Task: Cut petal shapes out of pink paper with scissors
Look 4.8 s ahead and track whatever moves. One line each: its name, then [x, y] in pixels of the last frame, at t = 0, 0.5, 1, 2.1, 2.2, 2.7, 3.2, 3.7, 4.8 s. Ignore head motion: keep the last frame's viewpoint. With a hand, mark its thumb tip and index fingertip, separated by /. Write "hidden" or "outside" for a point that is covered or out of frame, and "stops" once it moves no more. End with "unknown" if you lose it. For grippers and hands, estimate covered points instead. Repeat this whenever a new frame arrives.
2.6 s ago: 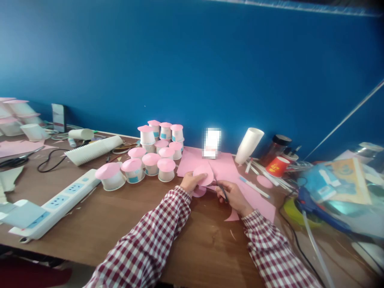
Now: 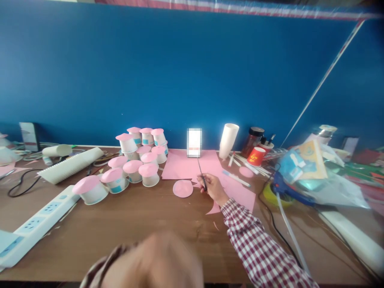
scissors: [203, 178] [202, 179] [199, 179] [200, 177] [199, 177] [194, 181] stops
pink paper circle: [183, 188] [185, 189] [185, 179] [189, 179] [188, 178] [179, 175] stops
left hand: [178, 257]/[179, 238] [184, 190]/[178, 184] [181, 177]/[185, 173] [192, 181]/[193, 178] [191, 179]/[192, 179] [184, 173]/[182, 176] stops
right hand: [198, 178]/[197, 178] [197, 179]/[196, 178] [194, 183]/[196, 173] [193, 181]/[197, 171] [192, 182]/[196, 172] [189, 186]/[189, 181] stops

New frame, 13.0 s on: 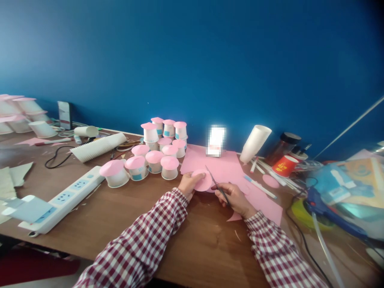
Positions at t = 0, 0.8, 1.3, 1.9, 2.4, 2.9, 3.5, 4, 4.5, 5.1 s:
scissors: [217, 186] [217, 186] [217, 187] [217, 188] [216, 189] [216, 189] [219, 182] [217, 183] [220, 182] [232, 176]
pink paper circle: [203, 180] [202, 180] [201, 180] [200, 180] [199, 180] [198, 180] [201, 180] [203, 180] [204, 176] [199, 170]
left hand: [207, 173]/[205, 175] [206, 173]/[205, 174] [206, 174]/[204, 175] [205, 174]/[203, 175] [204, 175]/[203, 175] [204, 176]/[202, 176] [204, 173]/[203, 175] [203, 172]/[203, 177] [204, 173]/[202, 172] [199, 167]/[197, 166]
right hand: [215, 191]/[212, 190] [215, 192]/[212, 190] [215, 192]/[211, 190] [215, 193]/[211, 191] [215, 194]/[211, 192] [214, 195]/[211, 193] [216, 188]/[214, 182] [214, 190]/[212, 183] [216, 187]/[214, 180] [227, 177]/[228, 172]

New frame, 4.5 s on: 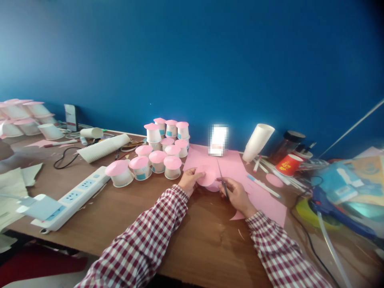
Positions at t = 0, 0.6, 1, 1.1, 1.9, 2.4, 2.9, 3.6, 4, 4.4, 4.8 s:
scissors: [223, 181] [235, 175] [232, 174] [231, 175] [229, 176] [234, 175] [236, 174] [258, 171] [257, 171] stops
pink paper circle: [206, 175] [201, 170] [212, 187] [213, 188] [209, 182] [218, 170] hidden hidden hidden hidden hidden
pink paper circle: [212, 186] [212, 186] [212, 186] [212, 186] [214, 190] [228, 173] hidden hidden hidden hidden hidden
curved pink paper scrap: [238, 215] [238, 215] [238, 215] [238, 215] [238, 215] [238, 215] [238, 215] [238, 215] [234, 201] [229, 212] [220, 210]
left hand: [207, 172]/[205, 172] [202, 166]/[199, 166] [213, 187]/[213, 179] [213, 188]/[211, 176] [207, 178]/[206, 179] [218, 164]/[213, 168] unknown
right hand: [218, 186]/[216, 179] [230, 176]/[231, 171] [227, 177]/[227, 173] [226, 177]/[227, 173] [225, 178]/[224, 174] [229, 177]/[231, 170] [230, 177]/[231, 172] [257, 168]/[259, 166] [255, 167]/[255, 166] [254, 167]/[254, 166] [252, 168]/[251, 166]

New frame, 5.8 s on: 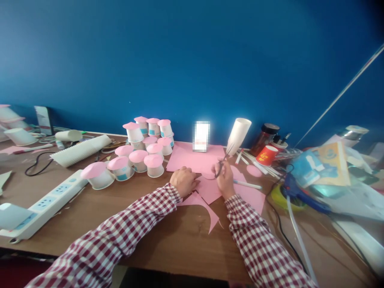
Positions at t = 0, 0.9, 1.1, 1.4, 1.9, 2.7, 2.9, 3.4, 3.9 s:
scissors: [221, 165] [215, 167] [211, 169] [213, 169] [219, 165] [210, 169] [212, 169] [205, 172] [202, 175]
small pink paper rectangle: [209, 188] [207, 189] [208, 191] [206, 188] [197, 166] [192, 166] [191, 165] [186, 164] [180, 160]
left hand: [200, 182]/[195, 182] [203, 187]/[196, 178] [202, 188]/[197, 177] [199, 184]/[196, 182] [191, 166]/[190, 167] [194, 172]/[191, 167] [191, 167]/[190, 167] [191, 167]/[188, 164] [185, 164]/[184, 164]
right hand: [217, 163]/[217, 160] [210, 169]/[211, 163] [207, 170]/[208, 165] [210, 169]/[211, 163] [214, 165]/[214, 161] [203, 172]/[205, 168] [204, 171]/[206, 168] [199, 173]/[202, 168] [197, 178]/[198, 170]

